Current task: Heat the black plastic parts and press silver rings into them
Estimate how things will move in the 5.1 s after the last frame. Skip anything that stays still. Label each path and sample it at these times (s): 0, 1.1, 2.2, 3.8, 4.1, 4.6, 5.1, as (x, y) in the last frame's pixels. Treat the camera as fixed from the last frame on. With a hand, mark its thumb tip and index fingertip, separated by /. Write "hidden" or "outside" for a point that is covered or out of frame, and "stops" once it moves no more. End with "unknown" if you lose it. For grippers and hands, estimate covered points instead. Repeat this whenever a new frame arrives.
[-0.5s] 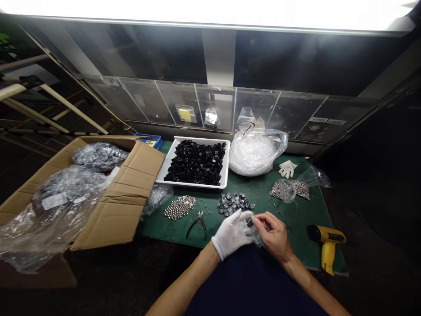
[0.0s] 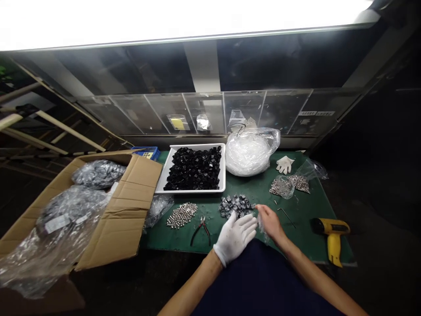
white work glove: (236, 237) (278, 266) (263, 265) (246, 231) (252, 227) (284, 159) (283, 163)
bunch of clear plastic wrappers: (261, 225) hidden hidden hidden hidden hidden (294, 176)
left hand: (236, 212)/(254, 215) (312, 251)/(316, 250) (269, 249)/(282, 244) unknown
right hand: (258, 207)/(255, 209) (296, 239)/(300, 253) unknown

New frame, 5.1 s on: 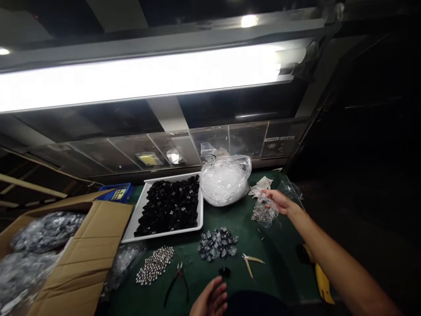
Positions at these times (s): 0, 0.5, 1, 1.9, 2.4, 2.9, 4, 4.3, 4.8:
bunch of clear plastic wrappers: (266, 211) (234, 275) (248, 281) (249, 303) (245, 292) (241, 281) hidden hidden hidden
handful of black plastic parts: hidden hidden hidden hidden hidden hidden (228, 307) outside outside
film-wrapped black plastic part: hidden (227, 262) (223, 272) (224, 279) (225, 311) (222, 280) (236, 303) hidden hidden
right hand: (259, 191)/(257, 194) (233, 270)/(225, 247) (240, 272)/(231, 257) (237, 268)/(232, 259) (232, 294)/(238, 306) (228, 283)/(225, 275) (237, 287)/(244, 299) (234, 255)/(237, 250) (238, 258)/(242, 255)

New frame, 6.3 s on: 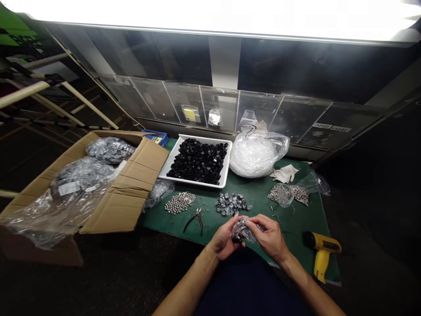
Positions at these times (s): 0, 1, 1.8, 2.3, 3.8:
bunch of clear plastic wrappers: (252, 233) hidden (260, 231) (260, 243) (252, 248)
handful of black plastic parts: (236, 238) (222, 260) (231, 242) (237, 231) (237, 241)
film-wrapped black plastic part: hidden (246, 208) (253, 224) (247, 223) (239, 229)
left hand: (239, 216)/(246, 218) (224, 237)/(229, 247) (252, 221)/(253, 219) (242, 217)/(243, 220) (243, 225)/(246, 222)
right hand: (249, 223)/(247, 225) (246, 210)/(248, 207) (255, 232)/(252, 221) (258, 225)/(253, 221) (246, 233)/(240, 219)

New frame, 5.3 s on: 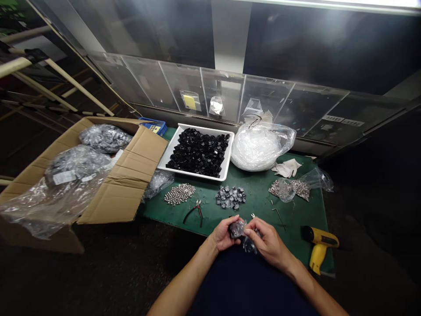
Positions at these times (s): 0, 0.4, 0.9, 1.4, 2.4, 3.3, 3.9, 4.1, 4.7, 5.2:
bunch of clear plastic wrappers: (249, 245) (249, 211) (250, 221) (252, 237) (259, 237) (262, 230) (260, 229) (259, 233) (256, 235) (260, 247)
handful of black plastic parts: (232, 233) (225, 240) (214, 262) (237, 232) (240, 234) (235, 227) (233, 223) (235, 224) (241, 224) (235, 227)
film-wrapped black plastic part: hidden hidden (245, 202) (248, 216) (252, 217) (256, 217) (256, 213) (253, 218) (248, 213) (243, 222)
left hand: (239, 216)/(243, 222) (228, 221)/(228, 233) (218, 239)/(220, 245) (243, 211)/(249, 220) (247, 215)/(251, 218) (244, 218)/(243, 220) (238, 206)/(239, 204) (250, 212)/(250, 213) (244, 204)/(253, 211) (239, 210)/(245, 215)
right hand: (249, 229)/(249, 236) (249, 203)/(250, 201) (244, 203)/(246, 200) (249, 224)/(246, 213) (260, 219)/(258, 223) (267, 216)/(266, 219) (266, 215)/(265, 219) (262, 218)/(261, 222) (258, 217)/(256, 219) (256, 230)/(254, 238)

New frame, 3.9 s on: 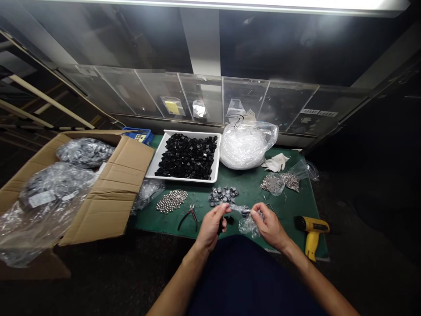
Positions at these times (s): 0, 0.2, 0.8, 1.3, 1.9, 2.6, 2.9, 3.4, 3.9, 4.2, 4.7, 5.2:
bunch of clear plastic wrappers: (249, 226) (247, 231) (245, 233) (250, 244) (248, 236) (245, 231) (243, 228) (240, 225) (249, 227) (261, 238) (249, 228) (249, 235)
handful of black plastic parts: (222, 225) (225, 225) (232, 224) (227, 228) (228, 228) (217, 247) (209, 261) (222, 231) (228, 229) (222, 227) (227, 236) (227, 232)
film-wrapped black plastic part: (244, 212) (241, 217) (237, 213) (234, 221) (235, 223) hidden hidden hidden hidden hidden hidden hidden
film-wrapped black plastic part: hidden hidden hidden hidden hidden (237, 202) (235, 202) (230, 212) (237, 209) (231, 211) (235, 220) (234, 226)
left hand: (225, 206)/(228, 205) (237, 211)/(239, 212) (233, 204)/(243, 210) (229, 211)/(236, 215) (228, 212)/(237, 213) (218, 232)/(223, 234) (210, 241)/(214, 243) (226, 215)/(228, 210) (234, 213)/(235, 211) (228, 211)/(230, 216) (233, 218)/(239, 225) (229, 212)/(239, 217)
right hand: (253, 212)/(253, 216) (249, 215)/(250, 219) (245, 215)/(245, 217) (245, 228)/(245, 236) (246, 225)/(240, 223) (235, 204)/(237, 201) (232, 203)/(234, 202) (232, 217)/(237, 216) (245, 219)/(250, 221) (252, 220)/(253, 219) (241, 213)/(239, 215) (243, 219)/(248, 227)

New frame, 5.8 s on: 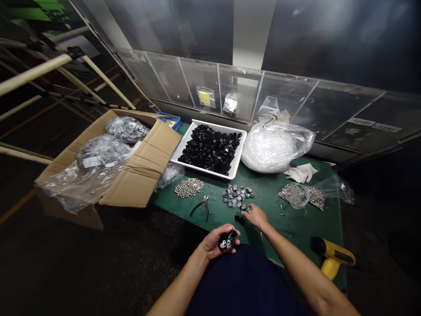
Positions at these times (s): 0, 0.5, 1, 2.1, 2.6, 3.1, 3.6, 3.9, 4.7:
bunch of clear plastic wrappers: hidden hidden (271, 238) (269, 236) (271, 236) (278, 237) (275, 233) (274, 249) (277, 237)
handful of black plastic parts: (228, 241) (219, 238) (233, 210) (250, 210) hidden hidden hidden hidden hidden
film-wrapped black plastic part: (245, 208) (251, 209) (268, 223) (265, 220) (259, 223) (263, 224) (265, 223) (264, 225) (261, 225)
left hand: (231, 226)/(234, 230) (222, 223)/(225, 229) (237, 210)/(234, 210) (255, 206)/(253, 206) (257, 221)/(265, 224) (260, 224)/(265, 223) (263, 223)/(267, 222) (261, 220)/(264, 216) (268, 232)/(264, 220)
right hand: (245, 209)/(248, 206) (249, 210)/(251, 209) (264, 225)/(266, 225) (263, 224)/(265, 218) (261, 231)/(260, 219) (269, 229)/(267, 228) (272, 230)/(271, 234) (268, 247)/(268, 249) (272, 227)/(270, 227)

